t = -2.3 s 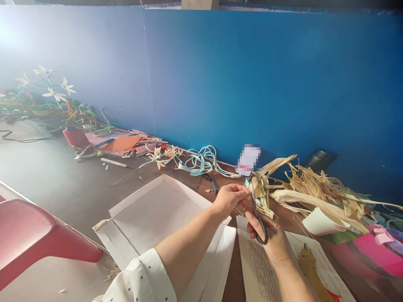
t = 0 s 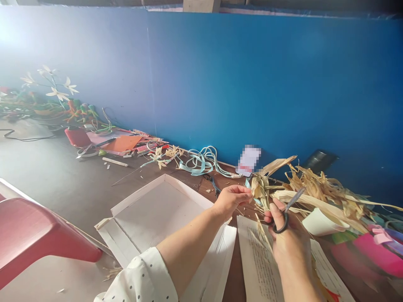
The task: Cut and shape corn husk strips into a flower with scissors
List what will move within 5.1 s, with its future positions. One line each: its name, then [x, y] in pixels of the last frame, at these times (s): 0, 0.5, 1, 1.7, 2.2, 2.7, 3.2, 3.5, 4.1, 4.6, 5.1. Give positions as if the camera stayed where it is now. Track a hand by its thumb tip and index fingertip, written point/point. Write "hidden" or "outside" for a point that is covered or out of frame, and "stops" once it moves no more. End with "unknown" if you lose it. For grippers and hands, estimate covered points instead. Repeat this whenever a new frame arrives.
black-handled scissors: [285, 211] [281, 208] [291, 210] [287, 212] [346, 240] [344, 276] [292, 250] [289, 244] [301, 218] [288, 216] [295, 217]
small corn husk flower piece: [254, 194] [263, 203] [266, 210] [268, 211] [261, 212] [257, 214] [268, 205] [270, 207] [276, 215] [269, 217] [272, 217]
left hand: [257, 194]/[251, 194] [269, 212]/[261, 204] [266, 210]/[261, 211] [271, 213]/[264, 214] [262, 219]/[257, 218] [257, 220]/[254, 219] [268, 208]/[261, 209] [269, 209]/[264, 209] [273, 217]/[270, 214] [273, 222]/[265, 220] [271, 215]/[266, 217]
right hand: [271, 204]/[273, 198] [265, 205]/[270, 194] [271, 202]/[277, 195] [269, 207]/[275, 199] [316, 223]/[320, 216] [346, 268]/[317, 250] [277, 242]/[274, 235] [273, 235]/[274, 227] [280, 211]/[285, 203] [271, 215]/[274, 205] [278, 213]/[282, 203]

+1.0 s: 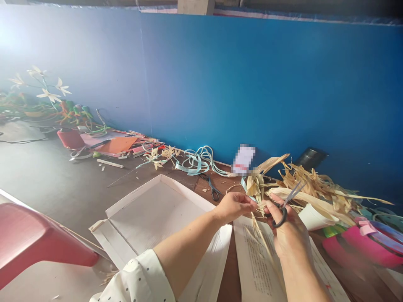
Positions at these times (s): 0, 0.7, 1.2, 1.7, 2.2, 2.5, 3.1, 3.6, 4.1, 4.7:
black-handled scissors: [283, 206] [280, 208] [333, 232] [332, 267] [284, 245] [282, 239] [292, 213] [281, 212] [287, 212] [288, 214]
small corn husk flower piece: [260, 206] [262, 208] [256, 209] [252, 211] [261, 202] [264, 204] [270, 211] [263, 213] [266, 213] [265, 216]
left hand: [260, 206]/[255, 208] [264, 210]/[258, 211] [256, 216]/[252, 215] [252, 217]/[249, 216] [262, 205]/[255, 205] [262, 205]/[258, 206] [266, 213]/[264, 211] [266, 218]/[259, 217] [264, 211]/[260, 213] [263, 212]/[268, 223]
right hand: [264, 199]/[270, 192] [262, 204]/[269, 196] [306, 217]/[310, 210] [333, 259]/[308, 243] [270, 237]/[267, 230] [267, 231]/[268, 223] [273, 207]/[278, 200] [265, 211]/[268, 201] [271, 209]/[275, 200] [269, 212]/[272, 198]

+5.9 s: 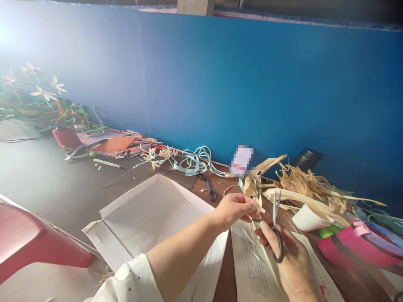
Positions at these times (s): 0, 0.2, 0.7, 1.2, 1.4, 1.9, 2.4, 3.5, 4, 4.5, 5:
black-handled scissors: [275, 228] [259, 234] [258, 235] [258, 234] [258, 234] [258, 234] [259, 234] [258, 234] [283, 227] [277, 212] [277, 212]
small corn husk flower piece: [259, 209] [254, 203] [253, 204] [253, 203] [253, 203] [253, 204] [254, 206] [254, 206] [259, 212] stops
left hand: [261, 205]/[255, 210] [256, 200]/[251, 203] [251, 203]/[251, 205] [252, 203]/[250, 206] [253, 203]/[251, 205] [255, 202]/[252, 205] [254, 204]/[251, 206] [254, 206]/[252, 208] [257, 208]/[255, 210] [261, 210]/[257, 213] [266, 208]/[258, 211]
right hand: [260, 226]/[257, 219] [251, 233]/[248, 223] [250, 234]/[247, 224] [247, 236]/[247, 225] [247, 238]/[246, 224] [248, 238]/[247, 225] [250, 231]/[247, 222] [248, 238]/[247, 225] [264, 222]/[270, 213] [261, 208]/[265, 198] [259, 209]/[266, 198]

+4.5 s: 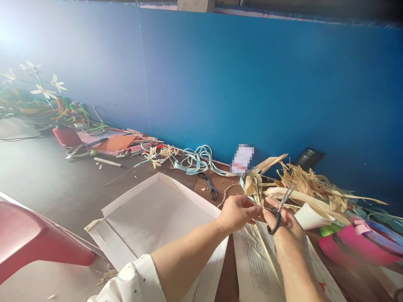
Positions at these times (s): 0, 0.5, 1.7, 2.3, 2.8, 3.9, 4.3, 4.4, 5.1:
black-handled scissors: [278, 211] [278, 211] [280, 213] [280, 217] [279, 219] [268, 243] stops
left hand: [262, 209]/[259, 211] [268, 206]/[260, 210] [265, 207]/[258, 209] [265, 213]/[271, 215] [266, 216]/[265, 215] [264, 208]/[256, 207] stops
right hand: [263, 206]/[266, 197] [261, 207]/[267, 197] [261, 209]/[268, 200] [268, 216]/[265, 204] [267, 220]/[266, 208] [258, 244]/[254, 231] [258, 244]/[253, 231] [258, 244]/[253, 231] [258, 243]/[253, 235]

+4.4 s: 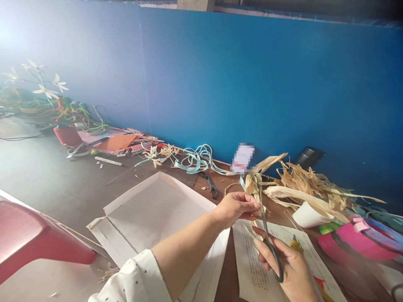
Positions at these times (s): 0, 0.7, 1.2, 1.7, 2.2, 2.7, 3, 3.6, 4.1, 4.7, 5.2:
black-handled scissors: [268, 240] [267, 239] [267, 240] [267, 241] [268, 241] [268, 240] [268, 240] [299, 236] [273, 204] [281, 207] [288, 211]
right hand: [258, 241]/[253, 229] [258, 241]/[253, 233] [258, 241]/[253, 231] [258, 241]/[252, 231] [259, 242]/[253, 231] [257, 241]/[253, 233] [256, 242]/[254, 235] [279, 228]/[284, 219] [258, 202]/[262, 193] [265, 202]/[269, 194] [271, 204]/[275, 198]

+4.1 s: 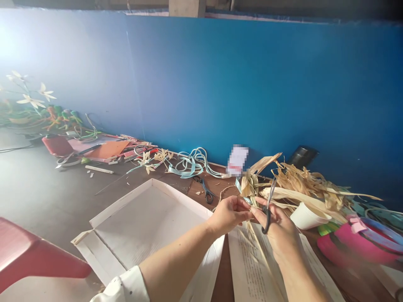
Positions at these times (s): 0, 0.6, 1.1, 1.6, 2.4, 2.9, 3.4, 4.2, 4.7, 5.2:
black-handled scissors: [268, 208] [275, 210] [283, 215] [278, 215] [275, 216] [277, 216] [279, 216] [282, 216] [272, 216] [263, 216]
small corn husk flower piece: [253, 210] [256, 211] [258, 211] [258, 214] [257, 211] [257, 211] [257, 214] [257, 222] [254, 208] [246, 205]
left hand: [258, 214]/[249, 210] [257, 214]/[248, 218] [256, 208]/[255, 215] [260, 217]/[254, 221] [258, 213]/[252, 216] [257, 212]/[251, 216] [252, 211]/[256, 220] [257, 218]/[261, 229] [251, 204]/[251, 208] [248, 202]/[245, 205]
right hand: [252, 206]/[256, 197] [259, 206]/[264, 197] [266, 207]/[270, 201] [262, 208]/[265, 202] [258, 209]/[263, 201] [259, 210]/[265, 200] unknown

